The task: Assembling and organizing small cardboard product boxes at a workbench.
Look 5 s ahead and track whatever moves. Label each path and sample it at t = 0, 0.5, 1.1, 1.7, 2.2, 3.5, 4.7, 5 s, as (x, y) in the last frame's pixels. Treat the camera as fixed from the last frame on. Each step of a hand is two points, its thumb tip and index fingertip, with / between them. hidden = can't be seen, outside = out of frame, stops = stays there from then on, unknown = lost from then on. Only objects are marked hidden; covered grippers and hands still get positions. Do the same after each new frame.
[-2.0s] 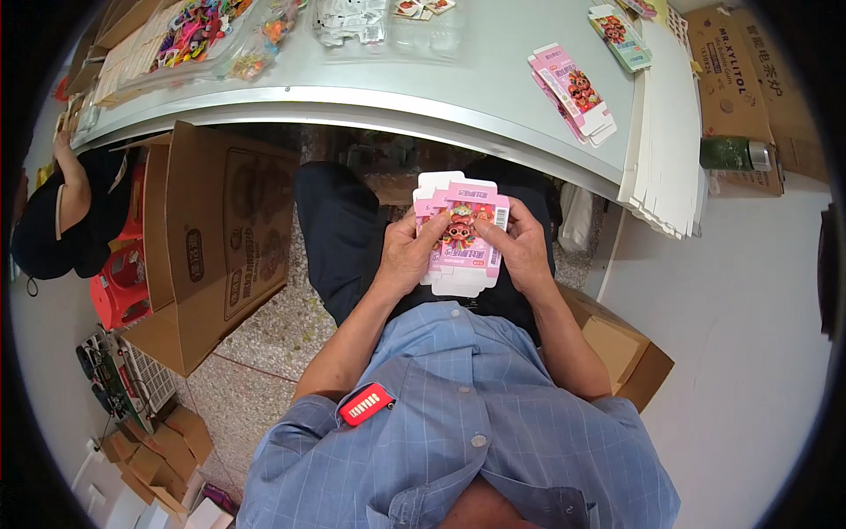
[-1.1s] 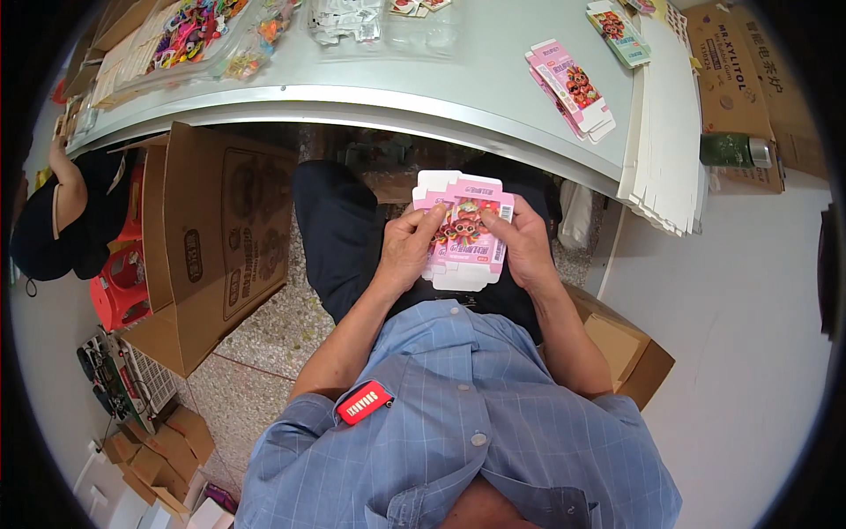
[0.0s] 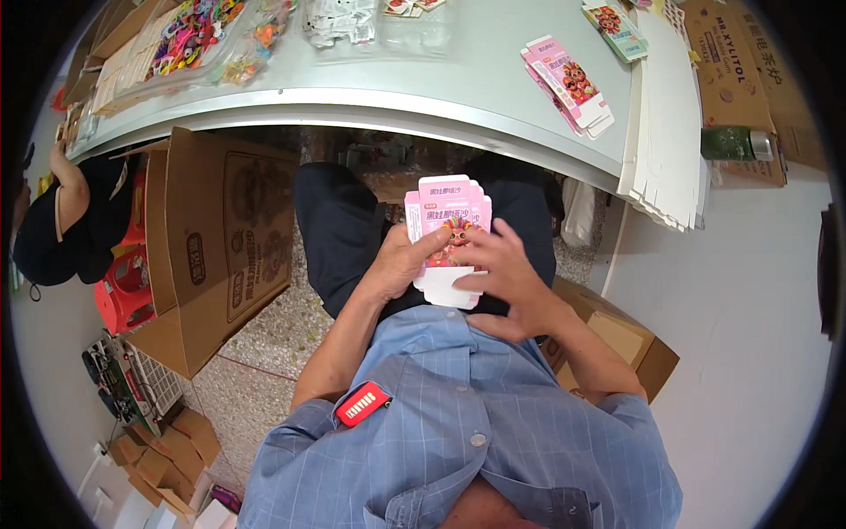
stack of flat pink boxes: (449, 238) (452, 233) (472, 251) (462, 195) (451, 216) (522, 51) (488, 180) (500, 229)
left hand: (449, 235)/(460, 228) (443, 209)/(457, 213) (469, 231)/(474, 240) (451, 210)/(454, 196) (445, 219)/(448, 201) (501, 87)/(490, 50) (478, 208)/(472, 173) (481, 221)/(487, 214)
right hand: (482, 301)/(470, 277) (482, 207)/(490, 189) (480, 238)/(461, 215) (504, 207)/(509, 195) (463, 210)/(469, 181) (507, 70)/(531, 36) (523, 171)/(535, 154) (540, 207)/(539, 201)

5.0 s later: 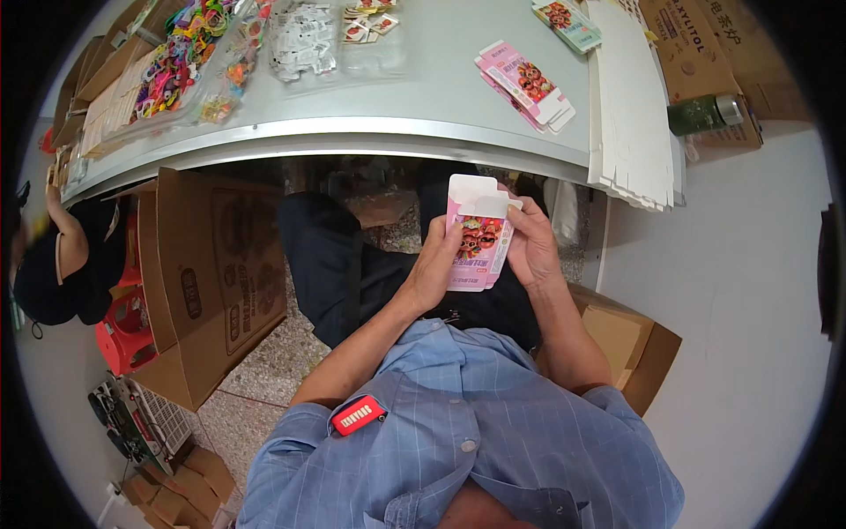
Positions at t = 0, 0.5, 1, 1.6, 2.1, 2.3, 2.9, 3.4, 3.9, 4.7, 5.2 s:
stack of flat pink boxes: (476, 235) (450, 238) (447, 242) (452, 244) (430, 240) (418, 258) (413, 267) (419, 230) (392, 241) (413, 228) (434, 235)
small batch of flat pink boxes: hidden (491, 240) (519, 260) (498, 240) (497, 220) (498, 233) (468, 245) (498, 222) (439, 237) (459, 222) (466, 221)
left hand: (456, 230)/(462, 223) (431, 225)/(447, 235) (424, 225)/(435, 236) (429, 223)/(437, 230) (441, 207)/(438, 216) (442, 230)/(440, 231) (432, 239)/(430, 247) (397, 209)/(421, 212) (386, 215)/(430, 203) (383, 210)/(410, 206) (401, 216)/(416, 226)
right hand: (511, 208)/(509, 202) (531, 216)/(520, 203) (537, 213)/(509, 201) (533, 195)/(523, 185) (511, 176)/(504, 165) (494, 191)/(487, 179) (456, 208)/(447, 194) (526, 181)/(514, 171) (470, 185)/(459, 178) (483, 186)/(481, 178) (477, 186)/(472, 177)

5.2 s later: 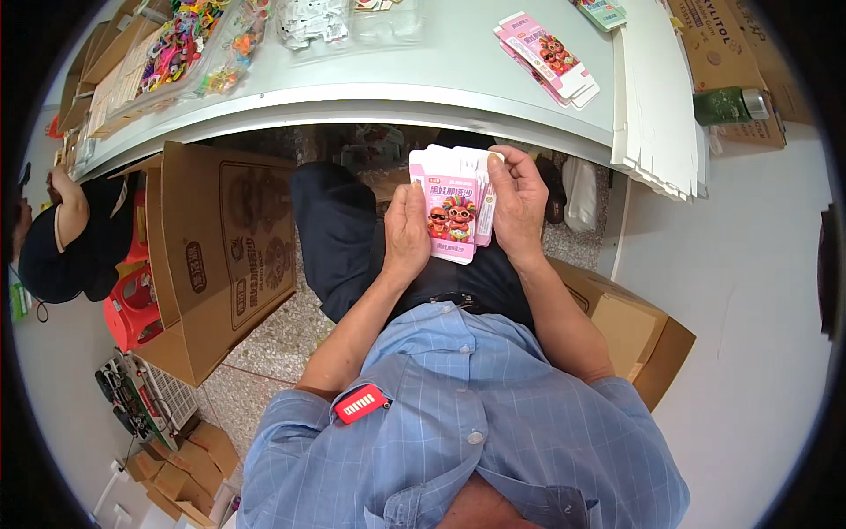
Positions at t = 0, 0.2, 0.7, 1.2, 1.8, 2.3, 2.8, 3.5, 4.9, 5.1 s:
stack of flat pink boxes: (447, 209) (429, 206) (411, 204) (430, 204) (418, 177) (425, 184) (420, 184) (493, 54) (517, 50) (518, 39)
small pile of flat pink boxes: (547, 58) (547, 58) (547, 58) (547, 58) (547, 58) (547, 58) (547, 58) (540, 61) (558, 23) (563, 5)
small batch of flat pink boxes: (481, 196) (480, 192) (478, 191) (494, 188) (510, 48) (493, 52) (493, 52) hidden hidden hidden
left hand: (413, 187)/(429, 199) (396, 183)/(423, 180) (407, 197)/(434, 188) (404, 185)/(420, 178) (372, 170)/(388, 168) (398, 179)/(408, 177) (397, 172)/(413, 157) (492, 37)/(484, 41) (528, 38)/(483, 5) (533, 40)/outside
right hand: (494, 158)/(489, 149) (511, 154)/(506, 146) (518, 148)/(512, 139) (518, 139)/(512, 128) outside (445, 178)/(443, 174) (556, 43)/(580, 43) (528, 65)/(547, 65) (549, 43)/(547, 31) (571, 21)/(557, 7)

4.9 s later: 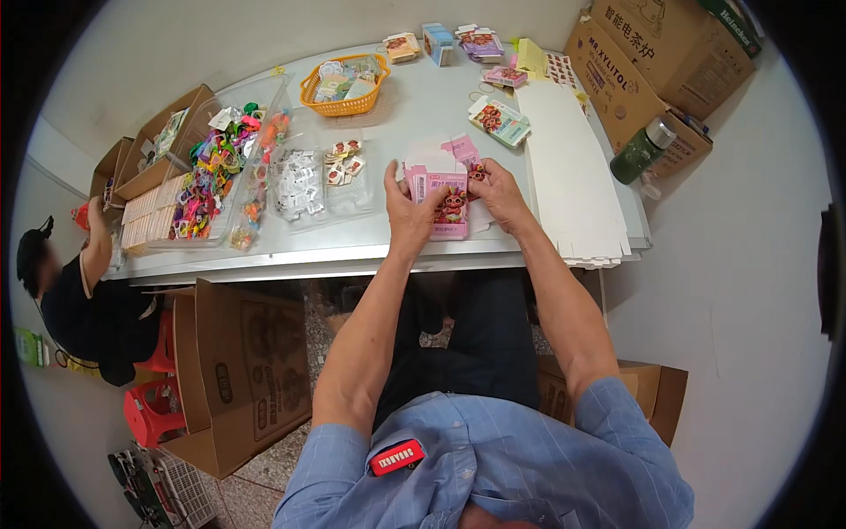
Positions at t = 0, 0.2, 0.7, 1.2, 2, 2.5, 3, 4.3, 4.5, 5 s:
stack of flat pink boxes: (440, 198) (436, 191) (451, 200) (438, 190) (434, 174) (433, 172) (427, 221) (428, 283) (430, 281) (436, 234)
left hand: (443, 187)/(410, 167) (445, 189)/(411, 160) (455, 225)/(417, 180) (447, 215)/(414, 176) (446, 195)/(422, 177) (442, 197)/(424, 181) (441, 240)/(428, 214) (434, 298)/(432, 276) (438, 298)/(439, 277) (442, 247)/(444, 225)
right hand: (465, 181)/(462, 171) (470, 161)/(460, 152) (483, 181)/(458, 170) (470, 183)/(446, 170) (477, 152)/(436, 154) (427, 179)/(435, 167) (454, 172)/(446, 167) (465, 224)/(462, 227) (461, 218)/(459, 224) (476, 124)/(475, 129)

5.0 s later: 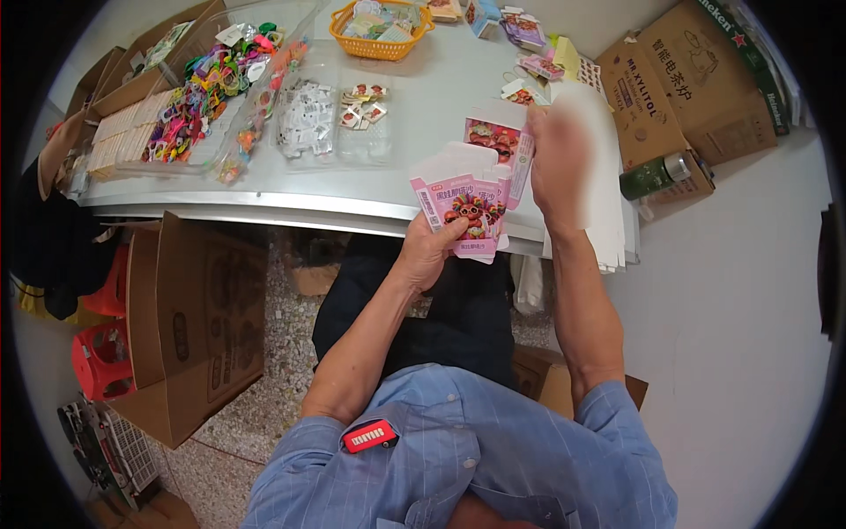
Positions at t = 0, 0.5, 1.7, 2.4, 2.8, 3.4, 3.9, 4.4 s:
stack of flat pink boxes: (463, 205) (443, 193) (437, 195) (437, 255) (460, 277) (458, 282) (461, 232) (469, 169)
left hand: (468, 220)/(471, 198) (449, 207)/(454, 189) (428, 212)/(452, 183) (422, 270)/(461, 233) (433, 284)/(466, 258) (429, 279)/(478, 262) (442, 235)/(486, 236) (430, 131)/(444, 137)
right hand: (547, 110)/(542, 114) (548, 115)/(551, 121) (517, 216)/(522, 212) (537, 239)/(537, 234) (501, 239)/(500, 231) (486, 237)/(487, 231) (500, 209)/(500, 169) (489, 182)/(489, 160)

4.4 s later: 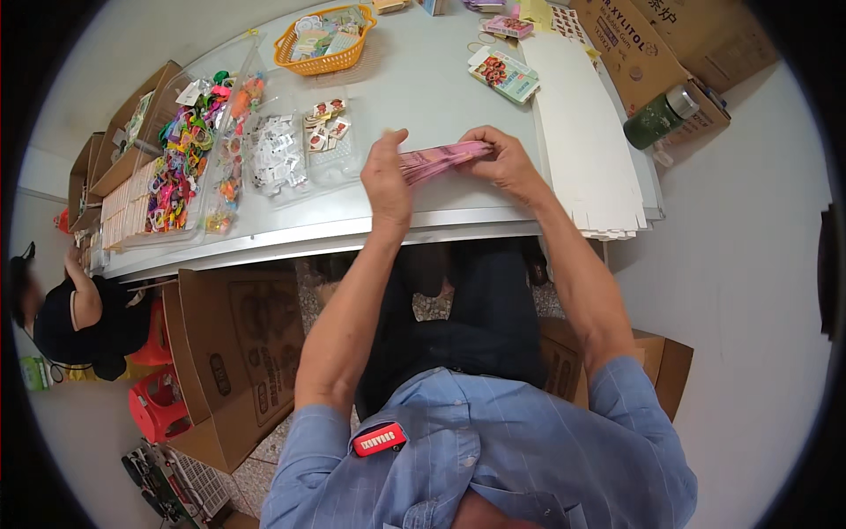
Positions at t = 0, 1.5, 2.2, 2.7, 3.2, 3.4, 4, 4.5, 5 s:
stack of flat pink boxes: (443, 161) (454, 173) (443, 174) (435, 169) (455, 262) (448, 286) (426, 313) (426, 317) (425, 334)
left hand: (386, 136)/(409, 135) (421, 162)/(419, 182) (439, 176)/(436, 166) (435, 173)/(434, 158) (451, 265)/(457, 239) (442, 289)/(453, 261) (396, 324)/(409, 301) (399, 331)/(413, 308) (397, 356)/(409, 332)
right hand: (468, 169)/(463, 146) (492, 110)/(475, 117) (475, 49)/(484, 45) (458, 43)/(460, 41) (494, 233)/(480, 227) (493, 261)/(482, 251) (451, 269)/(436, 253) (446, 302)/(435, 287) (457, 299)/(435, 281)

